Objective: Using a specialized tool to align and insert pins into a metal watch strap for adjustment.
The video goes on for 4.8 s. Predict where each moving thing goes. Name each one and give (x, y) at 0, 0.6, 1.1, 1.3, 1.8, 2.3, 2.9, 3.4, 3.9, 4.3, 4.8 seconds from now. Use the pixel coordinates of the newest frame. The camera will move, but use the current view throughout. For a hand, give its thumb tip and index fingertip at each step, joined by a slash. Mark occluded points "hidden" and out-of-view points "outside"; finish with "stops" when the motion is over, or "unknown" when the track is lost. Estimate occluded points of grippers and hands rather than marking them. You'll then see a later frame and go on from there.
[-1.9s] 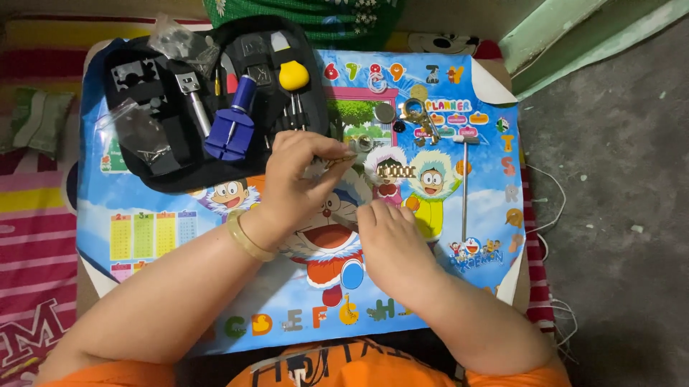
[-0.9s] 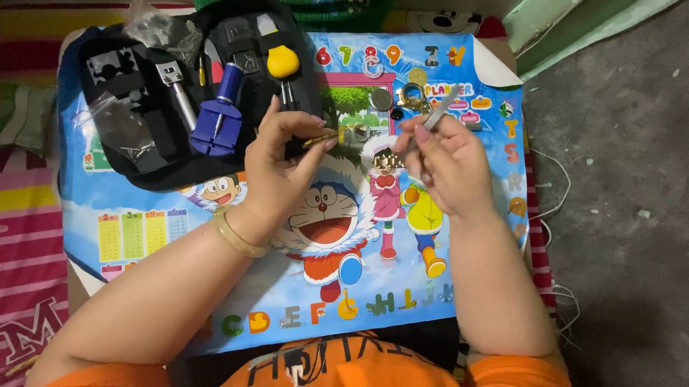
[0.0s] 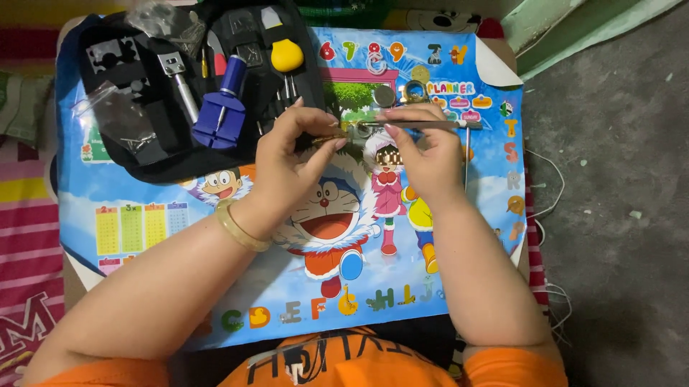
gold metal watch strap piece: (327, 138) (330, 138) (328, 138) (329, 139) (330, 139) (329, 141) (329, 139) (330, 140) (330, 140) (330, 146) (338, 150)
metal tweezers: (420, 124) (396, 129) (394, 127) (395, 127) (394, 124) (399, 123) (396, 126) (395, 127) (404, 122) (435, 116) (424, 127)
left hand: (338, 137)/(329, 123) (344, 141)/(335, 124) (342, 140)/(335, 123) (343, 140)/(335, 124) (344, 141)/(337, 125) (343, 141)/(337, 127) (343, 140)/(337, 127) (344, 140)/(338, 126) (343, 140)/(338, 128) (347, 145)/(341, 129) (353, 151)/(355, 120)
right hand: (386, 124)/(384, 116) (379, 127)/(374, 122) (379, 127)/(374, 122) (379, 127)/(374, 123) (379, 127)/(373, 121) (382, 124)/(377, 122) (382, 129)/(376, 125) (380, 131)/(375, 124) (385, 126)/(378, 123) (409, 113)/(409, 110) (412, 125)/(408, 121)

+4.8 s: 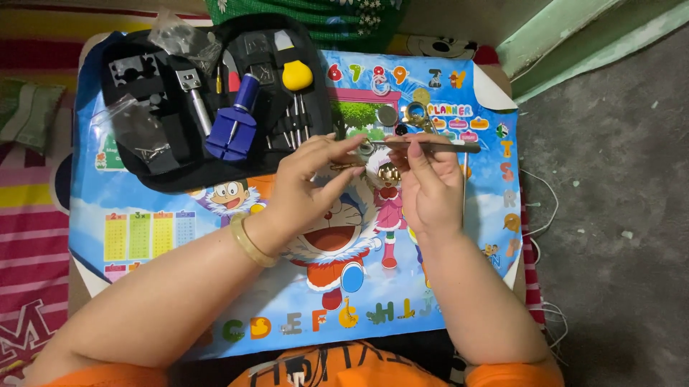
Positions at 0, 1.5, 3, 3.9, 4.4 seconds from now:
metal tweezers: (426, 146) (427, 146) (404, 155) stops
left hand: (359, 167)/(363, 138) (360, 171)/(362, 138) (348, 160)/(340, 143) (346, 160)/(339, 148) (350, 161)/(349, 145)
right hand: (416, 144)/(411, 140) (410, 145)/(407, 143) (392, 152)/(390, 150) stops

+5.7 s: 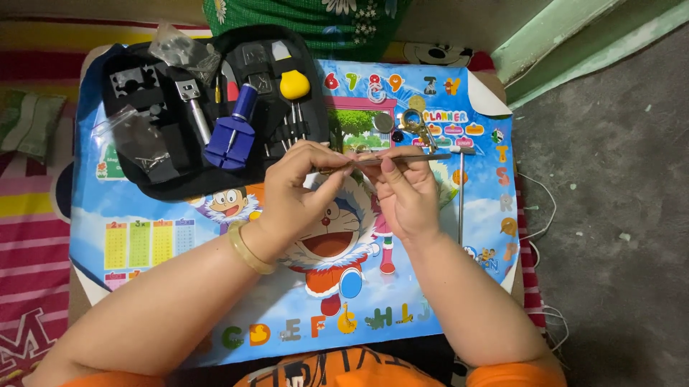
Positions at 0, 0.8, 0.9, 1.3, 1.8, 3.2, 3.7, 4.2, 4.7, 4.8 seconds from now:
gold metal watch strap piece: (335, 170) (334, 168) (338, 171) (347, 183) (350, 187) stops
metal tweezers: (402, 159) (352, 261) (350, 252) stops
small watchmaker's hammer: (461, 196) (461, 196) (461, 196) (461, 196) (461, 196) (459, 252) (425, 267) (403, 277) (445, 304) (415, 275)
left hand: (347, 166)/(348, 162) (346, 168)/(343, 147) (350, 173)/(350, 157) (353, 186)/(358, 174) (351, 193)/(359, 181) (352, 195)/(361, 176) (351, 198)/(359, 179) (353, 198)/(366, 175) stops
right hand: (385, 157)/(384, 157) (369, 274)/(372, 270) (362, 263)/(368, 259) (383, 193)/(381, 185) (458, 170)/(479, 167) (455, 262)/(457, 228) (430, 253)/(422, 250) (428, 255)/(413, 261) (446, 236)/(426, 248) (432, 238)/(412, 249)

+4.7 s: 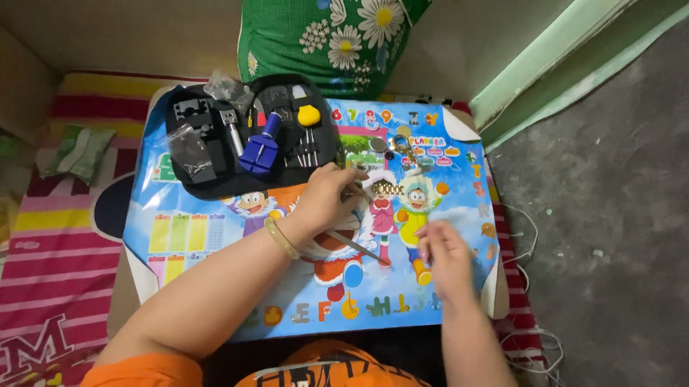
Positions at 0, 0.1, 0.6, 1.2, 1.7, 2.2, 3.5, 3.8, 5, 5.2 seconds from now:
small watchmaker's hammer: (424, 226) (404, 215) (374, 209) (373, 205) (380, 200) (381, 198) (372, 197) (377, 189) (371, 196) (369, 196)
right hand: (433, 226)/(418, 237) (423, 230)/(406, 241) (400, 238)/(394, 240) (397, 236)/(395, 230) (405, 234)/(399, 238) (405, 235)/(400, 234) (396, 239)/(388, 219) (401, 238)/(398, 216) (390, 241)/(387, 218) (391, 239)/(386, 217)

